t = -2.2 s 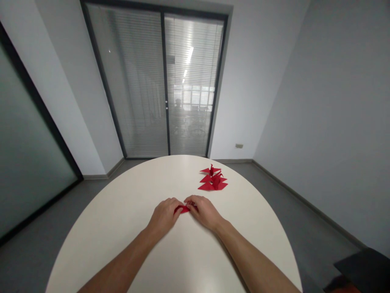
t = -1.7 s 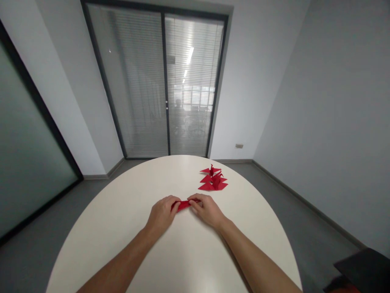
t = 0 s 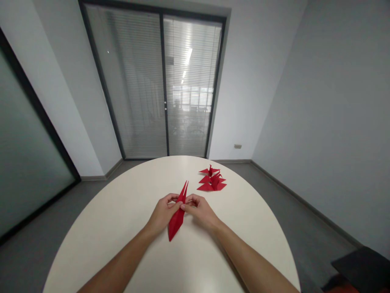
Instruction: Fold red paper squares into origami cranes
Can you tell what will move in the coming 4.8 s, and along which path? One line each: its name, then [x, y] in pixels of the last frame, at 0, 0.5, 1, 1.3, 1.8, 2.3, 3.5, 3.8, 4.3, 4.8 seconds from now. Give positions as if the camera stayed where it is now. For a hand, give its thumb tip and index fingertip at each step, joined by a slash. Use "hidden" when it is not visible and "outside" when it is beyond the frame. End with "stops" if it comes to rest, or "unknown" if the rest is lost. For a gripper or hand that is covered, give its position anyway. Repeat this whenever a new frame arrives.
red origami paper crane: [178, 213] [177, 211] [177, 213] [177, 217] [179, 216] [180, 215] [186, 212] stops
left hand: [184, 202]/[182, 199] [183, 200]/[180, 198] [184, 202]/[182, 200] [186, 208]/[184, 204] [185, 205]/[182, 204] [182, 203]/[179, 201] [182, 211]/[185, 206] [182, 207]/[184, 204] [181, 203]/[180, 200] [182, 201]/[181, 202]
right hand: [182, 205]/[184, 204] [180, 207]/[182, 205] [183, 201]/[183, 200] [187, 196]/[187, 197] [184, 203]/[183, 201] [185, 209]/[185, 203] [188, 209]/[186, 204] [187, 206]/[187, 203] [185, 205]/[184, 200] [187, 201]/[188, 200]

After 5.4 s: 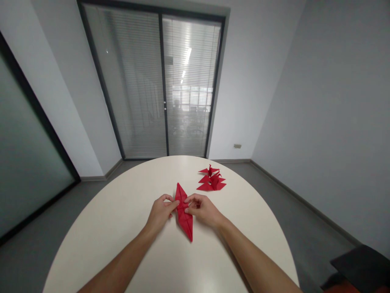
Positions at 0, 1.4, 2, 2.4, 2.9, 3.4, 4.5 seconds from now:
red origami paper crane: [184, 211] [183, 203] [181, 193] [182, 198] [183, 200] stops
left hand: [180, 200]/[173, 202] [178, 203]/[180, 200] [181, 201]/[178, 201] [182, 202]/[181, 200] [182, 202]/[180, 204] [181, 202]/[178, 201] [181, 203]/[181, 199]
right hand: [184, 211]/[184, 203] [186, 202]/[184, 200] stops

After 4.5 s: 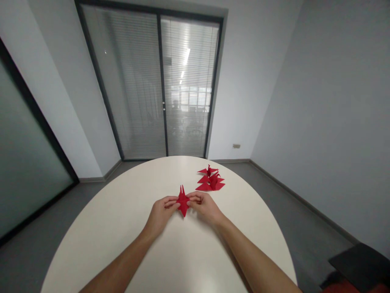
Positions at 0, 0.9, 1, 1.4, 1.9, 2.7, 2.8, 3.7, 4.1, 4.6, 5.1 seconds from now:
red origami paper crane: [183, 202] [182, 206] [182, 206] [184, 210] [184, 211] [183, 210] [183, 210] [183, 208] [183, 207] [183, 210] [184, 212]
left hand: [181, 204]/[181, 199] [180, 203]/[180, 203] [180, 203]/[180, 204] [182, 207]/[184, 207] [182, 207]/[184, 207] [182, 206]/[183, 207] [182, 207]/[183, 206] [180, 204]/[184, 200] [181, 204]/[185, 199] [182, 205]/[185, 204] [183, 207]/[185, 205]
right hand: [186, 203]/[186, 198] [185, 204]/[185, 204] [185, 204]/[185, 205] [188, 196]/[186, 193] [192, 197]/[192, 197] [188, 199]/[188, 199] stops

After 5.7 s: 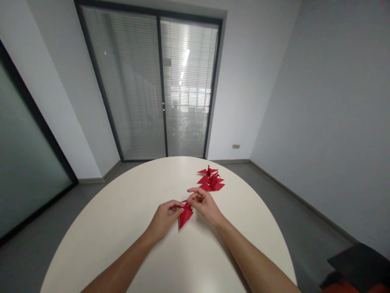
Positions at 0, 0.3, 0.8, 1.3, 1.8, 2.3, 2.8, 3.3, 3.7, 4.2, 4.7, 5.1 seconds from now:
red origami paper crane: [185, 213] [184, 210] [182, 205] [182, 207] [183, 205] [181, 206] [180, 204] [207, 190] [218, 198] [217, 193] stops
left hand: [184, 209]/[186, 207] [183, 208]/[184, 205] [179, 202]/[180, 201] [181, 203]/[181, 203] [181, 203]/[181, 201] [178, 205]/[177, 200] [176, 205]/[173, 202] [171, 213]/[172, 207] [169, 214]/[171, 207] [169, 216]/[172, 210] stops
right hand: [188, 200]/[187, 192] [189, 198]/[189, 190] [184, 208]/[185, 202] [186, 204]/[185, 208] [186, 204]/[185, 206] [185, 205]/[182, 202] [184, 211]/[183, 202] [214, 195]/[217, 189] [223, 203]/[226, 199] [220, 198]/[227, 193] stops

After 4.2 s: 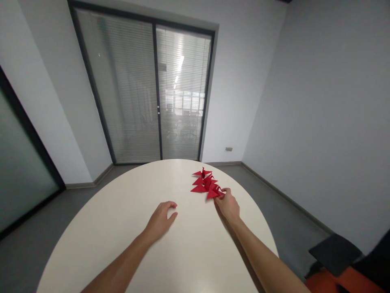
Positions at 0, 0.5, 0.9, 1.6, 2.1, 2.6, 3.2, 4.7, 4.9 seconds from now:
left hand: [174, 213]/[176, 208] [175, 213]/[176, 208] [175, 213]/[177, 208] [175, 213]/[177, 209] [175, 213]/[177, 209] [174, 214]/[177, 207] [173, 214]/[173, 202] [173, 212]/[174, 201] [176, 206]/[177, 196]
right hand: [217, 196]/[222, 191] [217, 195]/[222, 190] [216, 195]/[221, 189] [215, 194]/[220, 189] [214, 195]/[219, 189] [217, 197]/[220, 187] [184, 220]/[185, 201] [220, 187]/[221, 189] [215, 188]/[214, 189]

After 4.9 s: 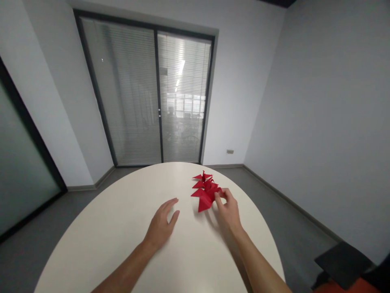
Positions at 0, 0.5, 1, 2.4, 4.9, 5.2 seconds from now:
red origami paper crane: [208, 198] [183, 225] [194, 233] [181, 216] [176, 229] [177, 232]
left hand: [176, 211]/[178, 201] [186, 214]/[185, 213] [190, 223]/[192, 221] [185, 211]/[186, 214] [185, 219]/[179, 219] [183, 218]/[180, 216]
right hand: [216, 193]/[215, 194] [187, 213]/[184, 206] [187, 214]/[188, 214] [181, 225]/[184, 204] unknown

